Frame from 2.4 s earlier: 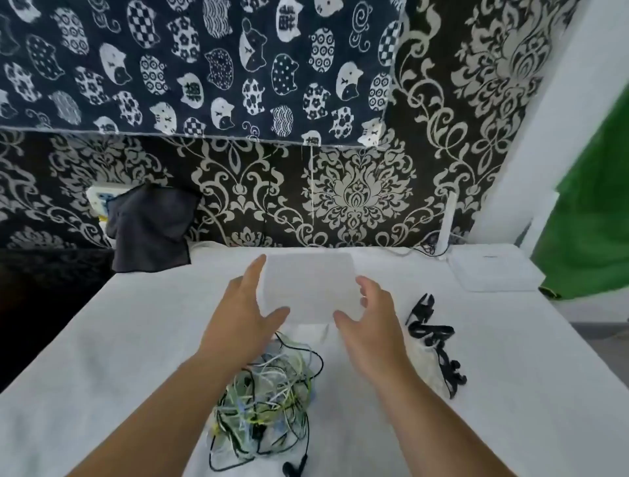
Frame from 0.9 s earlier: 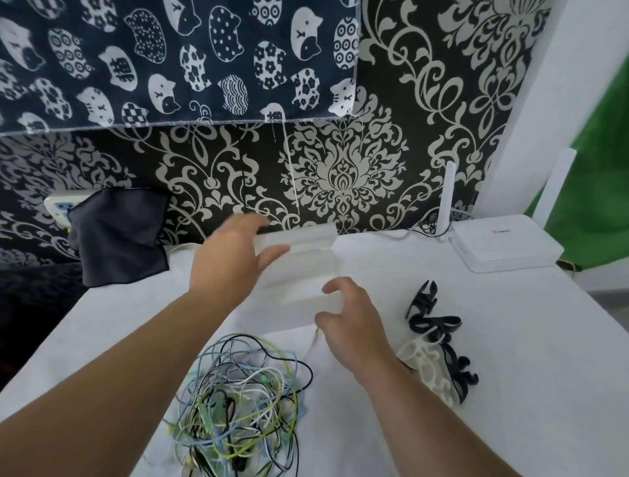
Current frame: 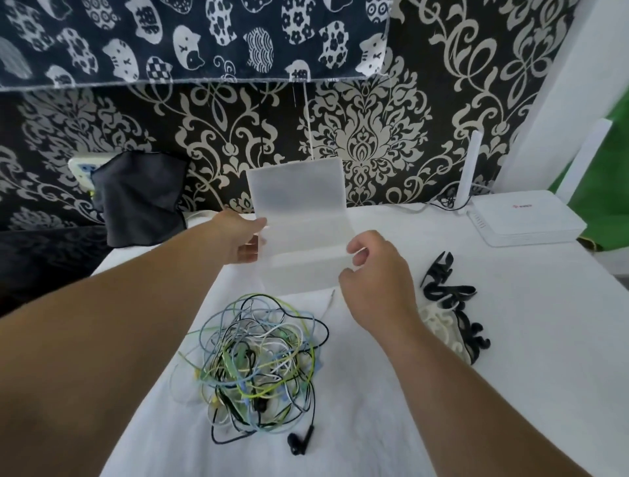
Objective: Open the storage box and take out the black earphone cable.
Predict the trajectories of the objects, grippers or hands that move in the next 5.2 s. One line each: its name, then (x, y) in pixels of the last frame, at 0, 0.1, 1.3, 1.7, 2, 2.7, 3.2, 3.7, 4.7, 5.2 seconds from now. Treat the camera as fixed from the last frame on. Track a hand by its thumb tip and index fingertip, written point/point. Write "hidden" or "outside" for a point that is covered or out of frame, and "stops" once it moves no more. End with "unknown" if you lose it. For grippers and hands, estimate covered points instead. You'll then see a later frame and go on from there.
tangled bundle of colored earphone cables: (258, 364) (258, 364) (269, 370) (281, 360) (281, 372) (304, 348) (261, 331) (266, 333) (245, 318) (259, 324)
black earphone cable: hidden hidden (331, 244) (350, 346) (337, 338) (337, 220) (349, 263) (319, 342) (364, 205) (337, 178)
left hand: (266, 221)/(261, 231) (265, 217)/(255, 226) (265, 295)/(263, 298) (277, 272)/(282, 273) (287, 272)/(292, 260) (294, 314)/(289, 309) (215, 291)/(214, 287) (261, 278)/(243, 283) (210, 281)/(213, 256) (254, 280)/(255, 270)
right hand: (352, 270)/(346, 250) (338, 286)/(323, 285) (404, 211)/(398, 184) (333, 283)/(317, 229) (299, 271)/(293, 276) (352, 213)/(338, 212) (448, 187)/(451, 188) (307, 286)/(292, 272) (376, 192)/(369, 208) (369, 169)/(368, 193)

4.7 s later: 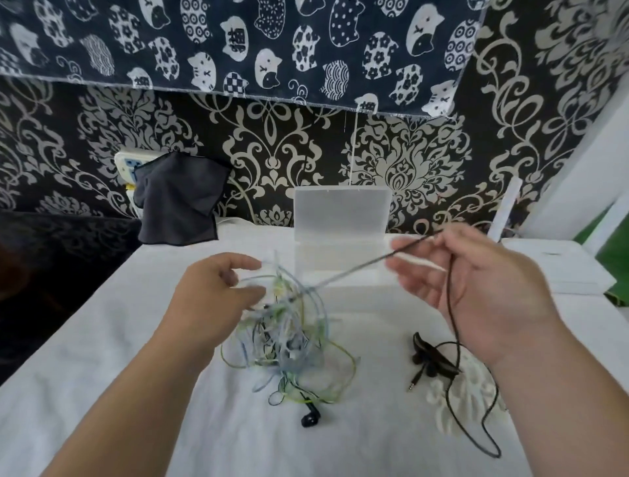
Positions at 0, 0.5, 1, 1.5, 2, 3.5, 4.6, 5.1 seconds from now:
tangled bundle of colored earphone cables: (283, 332) (299, 341) (291, 341) (317, 347) (306, 329) (305, 343) (309, 298) (306, 330)
black earphone cable: (432, 238) (418, 210) (416, 271) (334, 295) (367, 254) (405, 293) (401, 325) (376, 370)
left hand: (255, 291)/(263, 266) (300, 295)/(303, 286) (282, 285)/(287, 283) (322, 298)/(325, 301) (270, 273)/(274, 287) (292, 280)/(298, 280) (270, 232)/(274, 265) (305, 265)/(287, 271)
right hand: (443, 227)/(441, 242) (449, 206)/(455, 229) (460, 263)/(448, 273) (331, 294)/(338, 315) (385, 250)/(373, 269) (450, 295)/(439, 298) (415, 228)/(404, 240) (339, 289)/(351, 315)

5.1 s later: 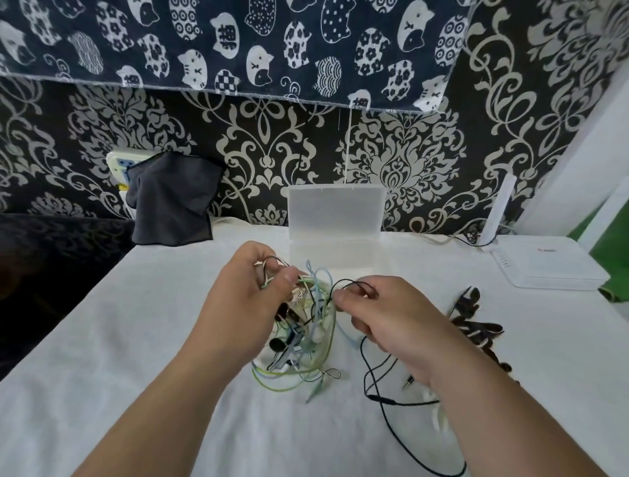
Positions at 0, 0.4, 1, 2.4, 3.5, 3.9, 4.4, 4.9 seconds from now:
tangled bundle of colored earphone cables: (300, 329) (312, 315) (315, 323) (314, 348) (314, 340) (314, 340) (323, 328) (322, 331)
black earphone cable: (371, 369) (373, 350) (365, 340) (361, 365) (359, 349) (359, 351) (365, 348) (364, 345)
left hand: (299, 264)/(281, 271) (262, 287)/(240, 277) (302, 297)/(310, 275) (308, 307)/(308, 316) (311, 291)/(312, 300) (311, 302)/(312, 296) (313, 311)/(313, 318) (313, 299)/(311, 301)
right hand: (334, 288)/(346, 314) (393, 249)/(381, 278) (377, 242)/(360, 269) (335, 306)/(347, 341) (362, 275)/(372, 302) (353, 271)/(359, 299) (393, 257)/(388, 276) (371, 253)/(359, 280)

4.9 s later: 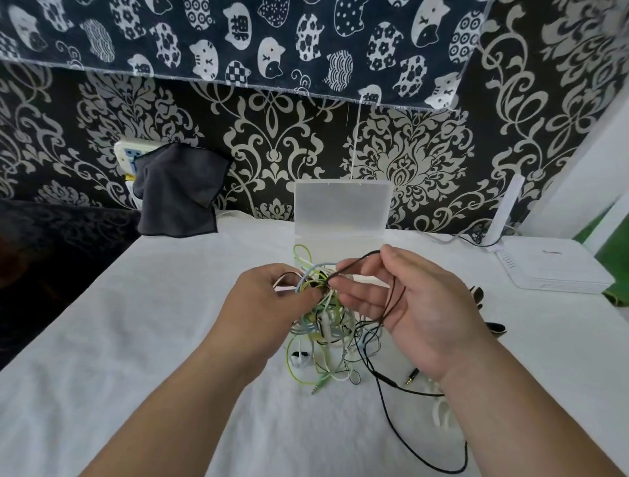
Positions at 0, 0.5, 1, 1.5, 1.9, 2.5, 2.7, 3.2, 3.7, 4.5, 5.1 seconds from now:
tangled bundle of colored earphone cables: (326, 325) (322, 319) (325, 328) (320, 331) (320, 329) (321, 334) (321, 337) (320, 332) (327, 336) (340, 352) (341, 347)
black earphone cable: (369, 339) (368, 339) (365, 340) (363, 346) (364, 346) (368, 359) (369, 360) (366, 355) (369, 346) stops
left hand: (318, 292)/(317, 294) (308, 280)/(312, 277) (312, 287)/(321, 292) (305, 286)/(308, 291) (311, 285)/(306, 291) (319, 285)/(315, 291) (318, 289)/(310, 288) (314, 279)/(309, 272) (316, 298)/(317, 282) (343, 323)/(348, 287) (326, 316)/(331, 298)
right hand: (378, 248)/(365, 274) (391, 241)/(384, 270) (379, 247)/(369, 277) (357, 264)/(356, 298) (372, 257)/(376, 286) (336, 304)/(347, 296) (338, 306)/(340, 303) (342, 291)/(338, 292) (361, 276)/(357, 269) (368, 266)/(370, 257) (362, 283)/(371, 256)

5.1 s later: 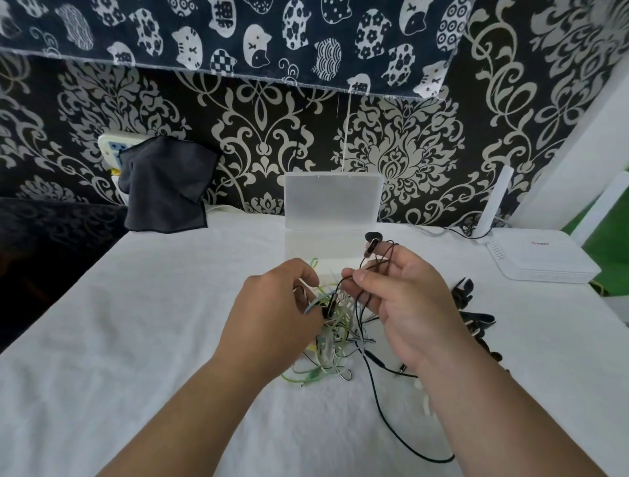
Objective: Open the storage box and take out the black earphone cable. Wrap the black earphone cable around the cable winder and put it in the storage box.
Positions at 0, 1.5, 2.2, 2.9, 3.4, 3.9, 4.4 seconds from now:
tangled bundle of colored earphone cables: (329, 339) (315, 334) (237, 318) stops
black earphone cable: (361, 334) (363, 341) (370, 347) (404, 336) (429, 279) (404, 374) (384, 412)
left hand: (316, 309)/(321, 291) (296, 298)/(304, 267) (268, 290)/(283, 220) (415, 371)/(425, 317) (350, 251)/(348, 272) (392, 342)/(380, 351) (409, 359)/(382, 382)
right hand: (352, 275)/(361, 249) (346, 294)/(349, 275) (378, 305)/(363, 290) (419, 319)/(409, 308) (485, 299)/(477, 311) (419, 375)/(461, 383) (432, 360)/(435, 345)

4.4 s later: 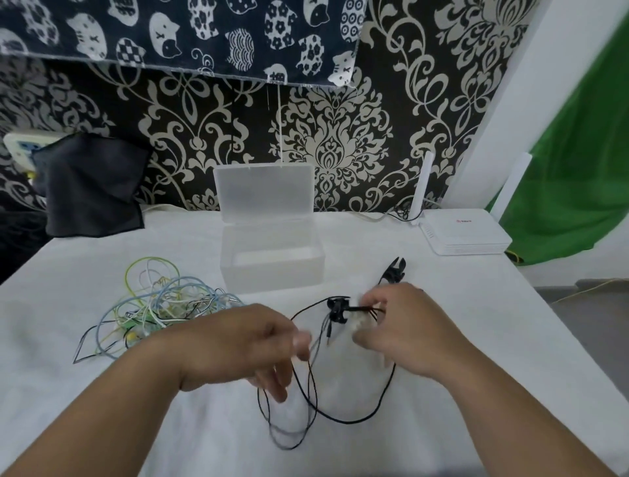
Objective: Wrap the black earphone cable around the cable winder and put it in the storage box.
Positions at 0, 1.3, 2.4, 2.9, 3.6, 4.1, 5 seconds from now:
black earphone cable: (305, 384) (294, 355) (314, 305) (309, 282) (335, 240) (327, 243) (329, 259)
white animal-shaped cable winder: (361, 317) (298, 298) (289, 303) (281, 296) (300, 294) (311, 303) (296, 296)
left hand: (323, 332)/(308, 358) (297, 280)/(300, 283) (287, 291)/(304, 280) (277, 284)/(285, 261) (297, 300)/(303, 280) (319, 308)/(303, 293) (303, 285)/(281, 291)
right hand: (358, 333)/(361, 319) (302, 280)/(307, 285) (390, 262)/(384, 242) (320, 251)/(321, 292) (359, 217)/(350, 234) (356, 214)/(353, 233) (361, 216)/(363, 229)

